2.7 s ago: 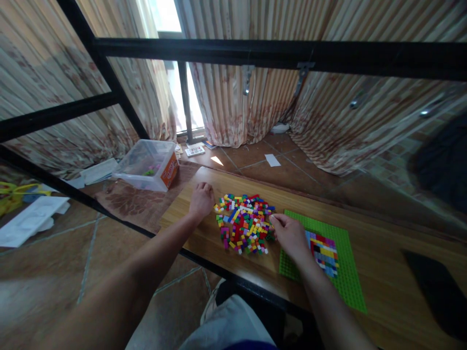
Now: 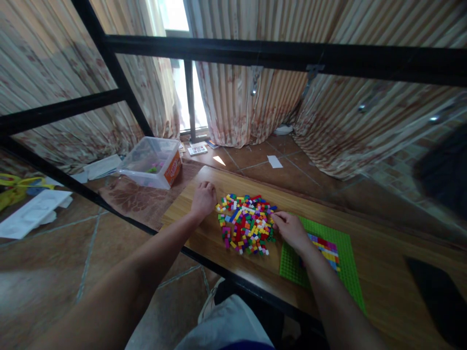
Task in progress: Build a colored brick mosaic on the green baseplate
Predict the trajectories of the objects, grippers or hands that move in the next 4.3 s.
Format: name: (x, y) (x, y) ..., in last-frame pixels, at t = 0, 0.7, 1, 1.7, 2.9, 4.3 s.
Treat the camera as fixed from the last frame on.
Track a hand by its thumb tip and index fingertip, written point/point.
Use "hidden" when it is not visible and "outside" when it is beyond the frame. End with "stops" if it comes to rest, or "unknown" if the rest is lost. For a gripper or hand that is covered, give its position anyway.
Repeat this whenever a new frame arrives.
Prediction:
small dark blue brick: (274, 209) (274, 207) (277, 209) (366, 275) (349, 270) hidden
right hand: (271, 215)/(268, 219) (276, 210)/(270, 206) (278, 210)/(273, 210) (362, 276)/(357, 272) (352, 272)/(340, 270) (312, 256)/(308, 254)

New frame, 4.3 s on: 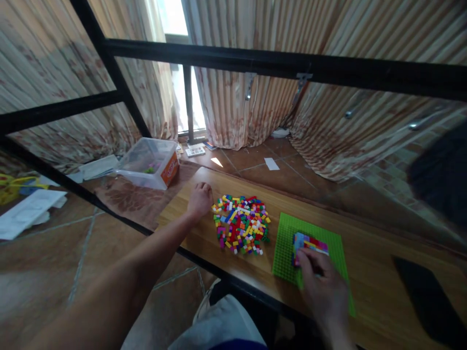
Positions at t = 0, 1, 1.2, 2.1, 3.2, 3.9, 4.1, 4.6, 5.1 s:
dark blue brick: hidden hidden hidden hidden (247, 216) (254, 212) (250, 212) (252, 208) (297, 248)
right hand: (303, 255)/(300, 254) (236, 220)/(235, 218) (236, 220)/(236, 217) (239, 225)/(233, 221) (243, 217)/(239, 217) (249, 211)/(247, 212) (247, 213)/(243, 216) (251, 207)/(246, 210) (304, 252)/(297, 241)

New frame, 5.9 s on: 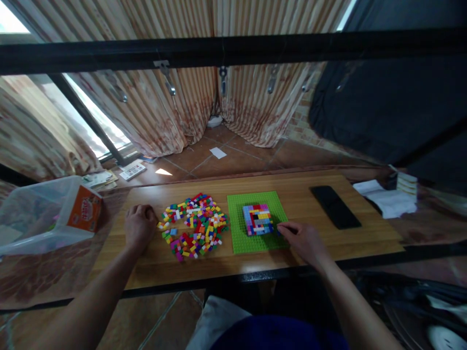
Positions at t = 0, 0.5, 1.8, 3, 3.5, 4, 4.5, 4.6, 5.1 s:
small white brick: hidden hidden hidden hidden (223, 244) (223, 244) (222, 244) (224, 244) (257, 249)
right hand: (278, 227)/(276, 228) (270, 222)/(271, 222) (270, 223)/(272, 224) (273, 217)/(273, 229) (271, 224)/(274, 225) (223, 252)/(223, 247) (221, 244)/(222, 246) (222, 246)/(223, 246) (259, 253)/(254, 248)

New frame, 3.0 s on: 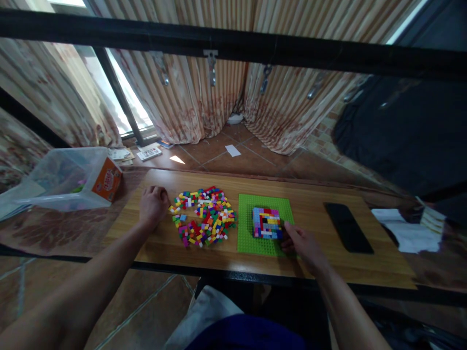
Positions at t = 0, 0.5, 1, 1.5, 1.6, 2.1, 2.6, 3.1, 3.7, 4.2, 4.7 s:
small white brick: hidden (228, 239) (228, 239) (227, 238) (229, 238) (262, 251) (265, 236) (263, 233) stops
right hand: (283, 223)/(281, 236) (279, 230)/(281, 232) (228, 246)/(228, 241) (227, 239)/(227, 240) (229, 240)/(229, 241) (264, 255)/(259, 250) (267, 239)/(263, 234) (264, 235)/(262, 236) (265, 239)/(261, 234) (264, 242)/(259, 234) (247, 253)/(243, 247)

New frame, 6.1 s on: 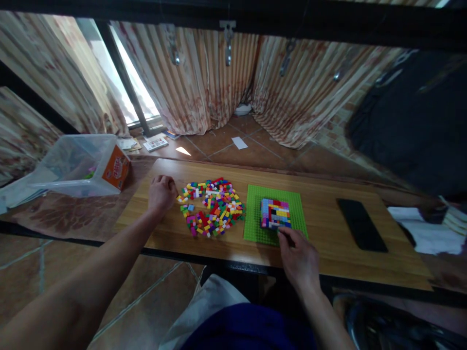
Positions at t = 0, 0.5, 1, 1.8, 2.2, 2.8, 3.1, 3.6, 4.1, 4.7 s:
small light-colored brick: hidden hidden hidden hidden hidden (221, 233) (233, 238) (279, 229) (274, 224) (274, 224)
right hand: (281, 234)/(277, 229) (276, 228)/(270, 223) (280, 230)/(276, 224) (279, 239)/(272, 228) (254, 242)/(252, 234) (223, 236)/(223, 235) (234, 240)/(231, 241) (282, 233)/(279, 232) (278, 228)/(276, 226) (277, 227)/(275, 225)

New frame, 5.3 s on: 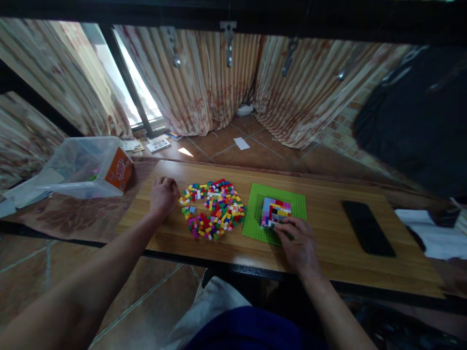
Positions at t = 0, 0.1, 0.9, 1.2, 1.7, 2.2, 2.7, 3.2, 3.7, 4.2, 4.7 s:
green baseplate with brick mosaic: (275, 216) (275, 216) (291, 229) (299, 231) stops
small toy brick: hidden hidden hidden hidden (242, 221) (256, 225) (287, 221) (284, 223) (283, 224) (285, 224) hidden
right hand: (278, 228)/(275, 227) (281, 230)/(280, 222) (285, 236)/(293, 212) (282, 224)/(308, 213) (246, 223)/(245, 218) (259, 227)/(254, 224) (293, 226)/(286, 222) (285, 223)/(283, 224) (286, 224)/(283, 227) (287, 225)/(288, 225) (288, 220)/(303, 210)

